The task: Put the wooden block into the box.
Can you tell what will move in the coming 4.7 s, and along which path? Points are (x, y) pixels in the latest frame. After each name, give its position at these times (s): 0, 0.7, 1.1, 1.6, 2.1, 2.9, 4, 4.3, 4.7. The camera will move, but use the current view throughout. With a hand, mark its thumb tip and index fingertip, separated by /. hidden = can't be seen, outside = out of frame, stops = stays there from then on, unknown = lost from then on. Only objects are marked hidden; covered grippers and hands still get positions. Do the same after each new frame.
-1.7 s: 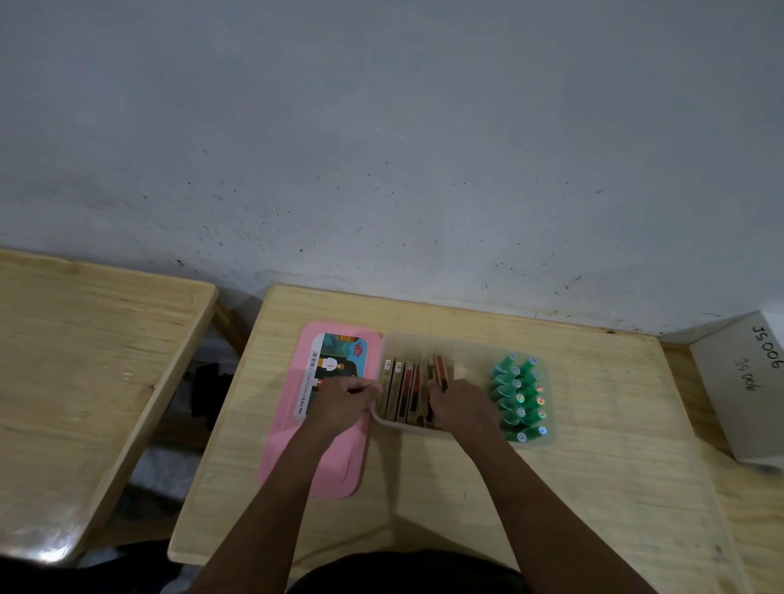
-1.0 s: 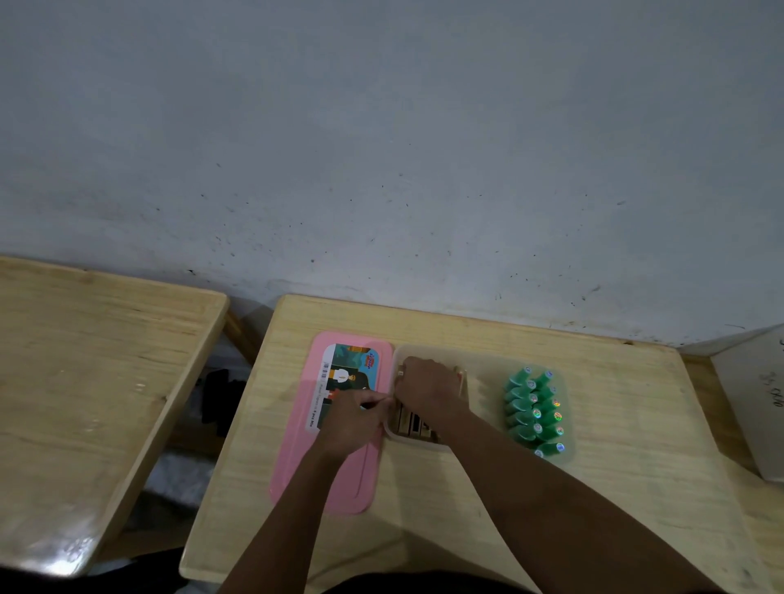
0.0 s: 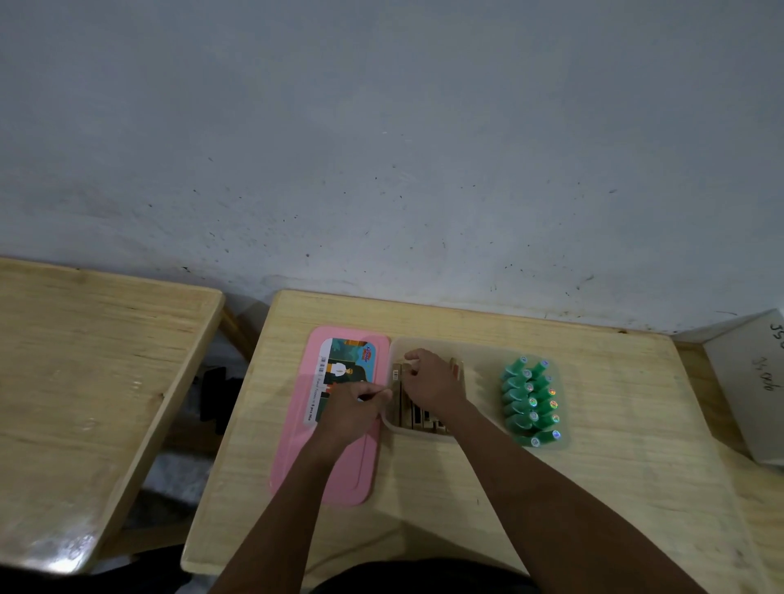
right hand: (407, 369)/(405, 357) (402, 375)/(397, 355) (398, 367)/(403, 360) (400, 360)/(401, 352) (416, 362)/(411, 351) (410, 365)/(414, 352) (448, 396)/(464, 393) (450, 393)/(455, 406) (399, 400)/(409, 418)

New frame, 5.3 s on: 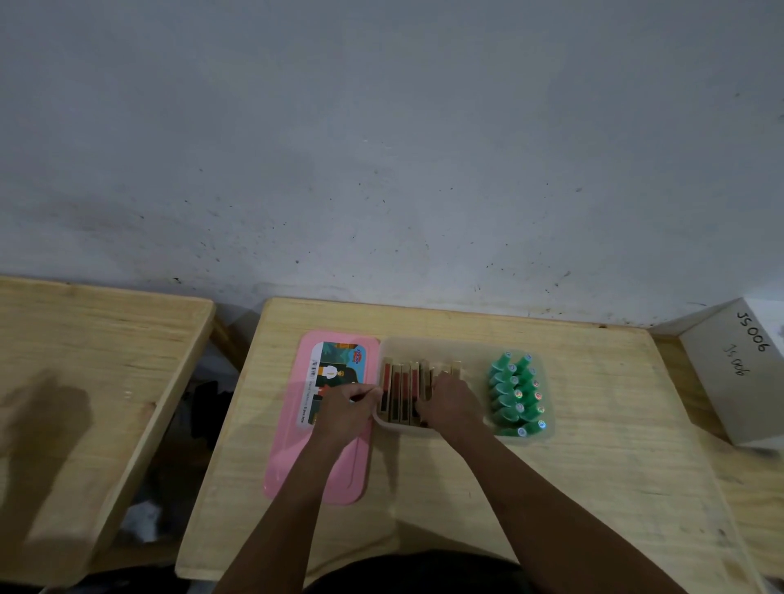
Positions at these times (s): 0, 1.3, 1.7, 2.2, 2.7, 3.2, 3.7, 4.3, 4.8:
slim brown block with red stripe: (456, 375) (456, 375) (456, 375) (456, 375) (456, 381) (457, 391) (464, 377) (457, 376) (420, 386)
right hand: (420, 404)/(433, 394) (431, 369)/(424, 389) (422, 371)/(413, 395) (393, 388)/(401, 403) (451, 383)/(449, 388) (448, 399)/(460, 382) (472, 374)/(463, 390) (463, 363)/(448, 384) (424, 369)/(417, 387)

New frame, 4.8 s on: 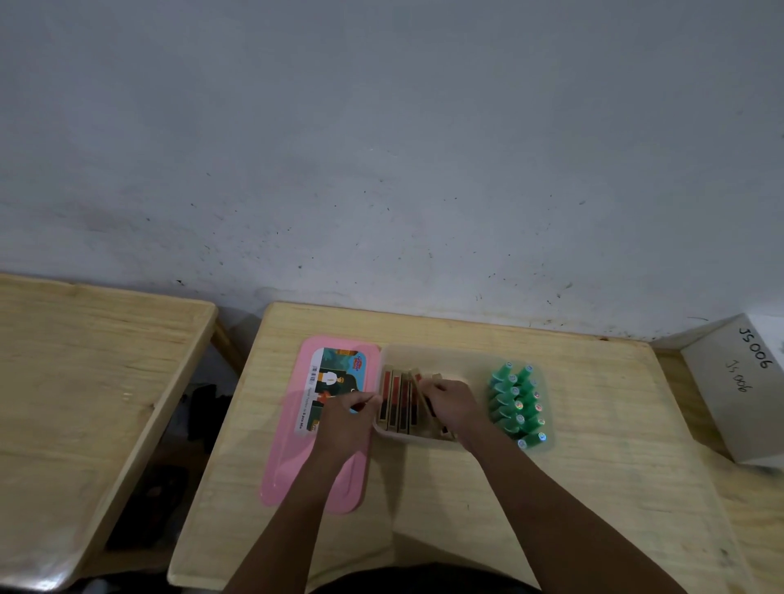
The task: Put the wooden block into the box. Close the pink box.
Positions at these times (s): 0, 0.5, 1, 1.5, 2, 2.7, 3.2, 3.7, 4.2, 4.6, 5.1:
pink lid with picture label: (321, 423) (321, 423) (321, 423) (321, 423) (321, 423) (321, 423) (321, 423) (321, 423) (329, 425) (328, 420) (368, 351)
slim brown block with red stripe: (438, 404) (438, 404) (433, 398) (414, 400) (416, 402) (416, 402) (416, 402) (416, 402) (416, 402) (416, 402) hidden
slim brown block with red stripe: (445, 397) (443, 395) (444, 383) (444, 383) (448, 388) (424, 399) (424, 405) (425, 404) (425, 404) (425, 404) hidden
left hand: (377, 396)/(378, 391) (377, 396)/(376, 390) (378, 396)/(379, 391) (378, 396)/(378, 391) (378, 397)/(380, 392) (378, 396)/(379, 393) (377, 397)/(377, 391) (373, 392)/(369, 393) (318, 428)/(275, 428) (304, 401)/(304, 410) (337, 358)/(339, 355)
right hand: (424, 378)/(417, 395) (439, 382)/(440, 385) (426, 394)/(450, 405) (418, 397)/(411, 405) (443, 406)/(454, 394) (424, 406)/(429, 423) (412, 383)/(411, 372) (420, 415)/(420, 418) (419, 439)/(420, 437) (421, 441)/(420, 443) (422, 396)/(421, 385)

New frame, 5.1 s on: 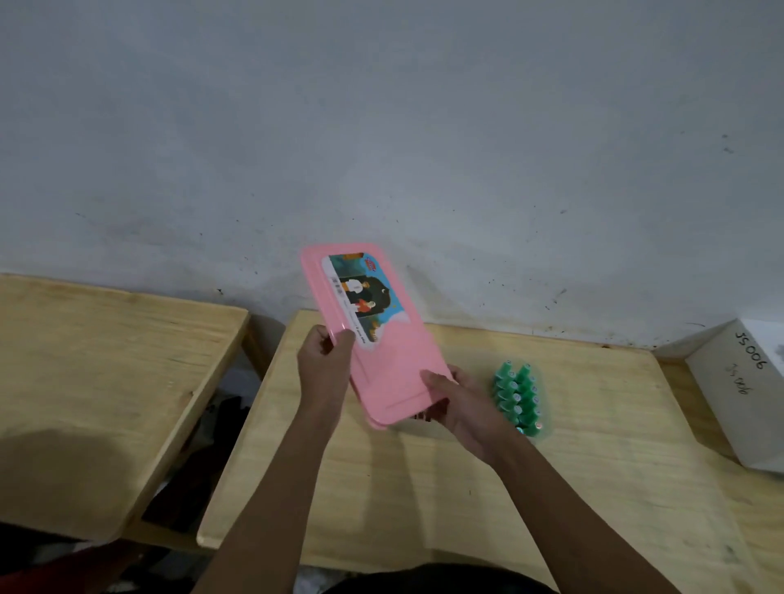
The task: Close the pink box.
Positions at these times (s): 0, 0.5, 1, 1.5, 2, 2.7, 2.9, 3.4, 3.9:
pink lid with picture label: (376, 333) (465, 374) (463, 387) (462, 387) (460, 387) (462, 388) (461, 389) (466, 387) (480, 336)
clear plastic box: (466, 386) (466, 386) (466, 386) (466, 386) (466, 386) (466, 386) (466, 386) (468, 391) (482, 339)
left hand: (349, 337)/(352, 335) (381, 337)/(388, 339) (389, 373)/(387, 383) (396, 364)/(393, 372) (402, 365)/(392, 360) (418, 367)/(411, 345) (418, 367)/(413, 345) (389, 370)/(392, 398) (412, 322)/(414, 347)
right hand: (423, 374)/(424, 371) (537, 364)/(541, 355) (529, 356)/(543, 357) (531, 363)/(544, 363) (530, 364)/(527, 361) (515, 367)/(515, 356) (513, 365)/(514, 355) (541, 386)/(533, 374) (547, 337)/(537, 323)

